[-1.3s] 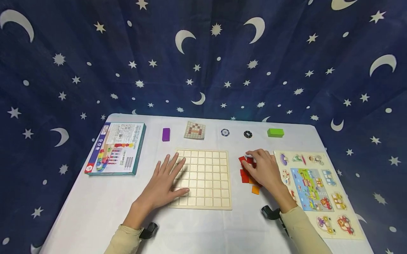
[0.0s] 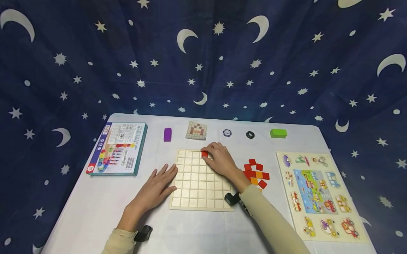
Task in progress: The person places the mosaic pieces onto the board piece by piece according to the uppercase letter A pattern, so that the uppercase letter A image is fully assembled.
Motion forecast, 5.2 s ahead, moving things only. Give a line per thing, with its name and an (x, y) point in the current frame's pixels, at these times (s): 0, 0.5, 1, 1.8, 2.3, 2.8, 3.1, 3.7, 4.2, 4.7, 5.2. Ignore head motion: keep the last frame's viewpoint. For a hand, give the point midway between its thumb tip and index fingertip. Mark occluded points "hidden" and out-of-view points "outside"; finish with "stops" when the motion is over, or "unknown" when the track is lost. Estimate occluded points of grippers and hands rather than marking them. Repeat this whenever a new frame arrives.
red square tile: (252, 162) (252, 162) (252, 162) (254, 161) (234, 158) (212, 161) stops
right hand: (203, 154) (202, 155) (224, 156) (254, 162) (235, 159) (213, 161) (211, 162) (220, 163) (258, 163) (263, 165) (257, 163)

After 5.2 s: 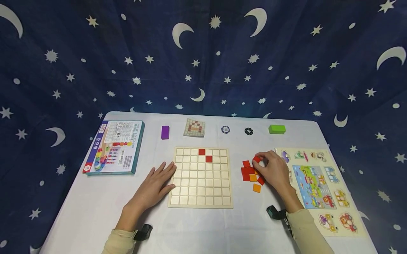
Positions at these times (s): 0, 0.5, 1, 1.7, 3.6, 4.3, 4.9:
red square tile: (257, 159) (221, 166) (217, 166) stops
red square tile: (246, 164) hidden hidden (246, 163) (217, 174) stops
right hand: (256, 160) (221, 167) (216, 167) (245, 164) (217, 175) (256, 169) (268, 173)

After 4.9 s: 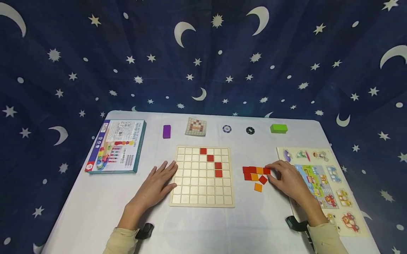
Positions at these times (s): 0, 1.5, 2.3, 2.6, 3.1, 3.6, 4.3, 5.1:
red square tile: (267, 171) (219, 181) stops
red square tile: (246, 170) (246, 170) (246, 169) (248, 166) (248, 166) (226, 160) (195, 158) (195, 158)
right hand: (270, 172) (221, 183) (247, 170) (249, 167) (248, 166) (227, 160) (194, 158) (242, 164)

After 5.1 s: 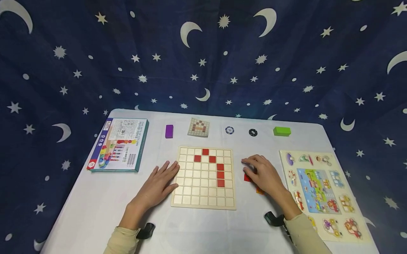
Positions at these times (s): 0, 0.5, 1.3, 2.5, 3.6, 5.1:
red square tile: (257, 172) (258, 171) (242, 164) (189, 165) stops
red square tile: (247, 178) (247, 178) (247, 178) (247, 178) (248, 177) (189, 174)
right hand: (244, 166) (259, 172) (242, 164) (189, 165) (249, 178) (189, 174)

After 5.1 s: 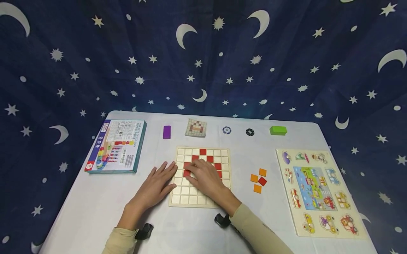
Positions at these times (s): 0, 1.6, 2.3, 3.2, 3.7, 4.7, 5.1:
red square tile: (262, 181) (266, 180) (226, 175) (185, 183) stops
orange square tile: (254, 179) (254, 179) (254, 179) (254, 179) (254, 179) (254, 178) (228, 174)
right hand: (186, 174) (267, 183) (226, 176) (185, 184) (193, 181) (253, 178) (227, 174)

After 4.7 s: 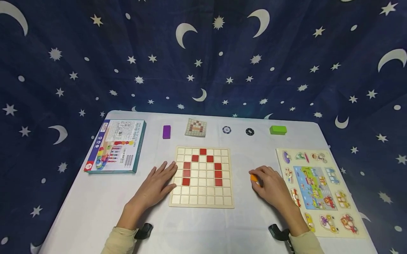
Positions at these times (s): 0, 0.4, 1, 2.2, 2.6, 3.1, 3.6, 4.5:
orange square tile: (254, 178) (228, 174) (194, 175) stops
orange square tile: (263, 172) (263, 172) (263, 172) (262, 172) (243, 169) (203, 174) stops
right hand: (253, 178) (227, 174) (192, 175) (264, 173) (244, 171) (204, 175) (220, 174) unknown

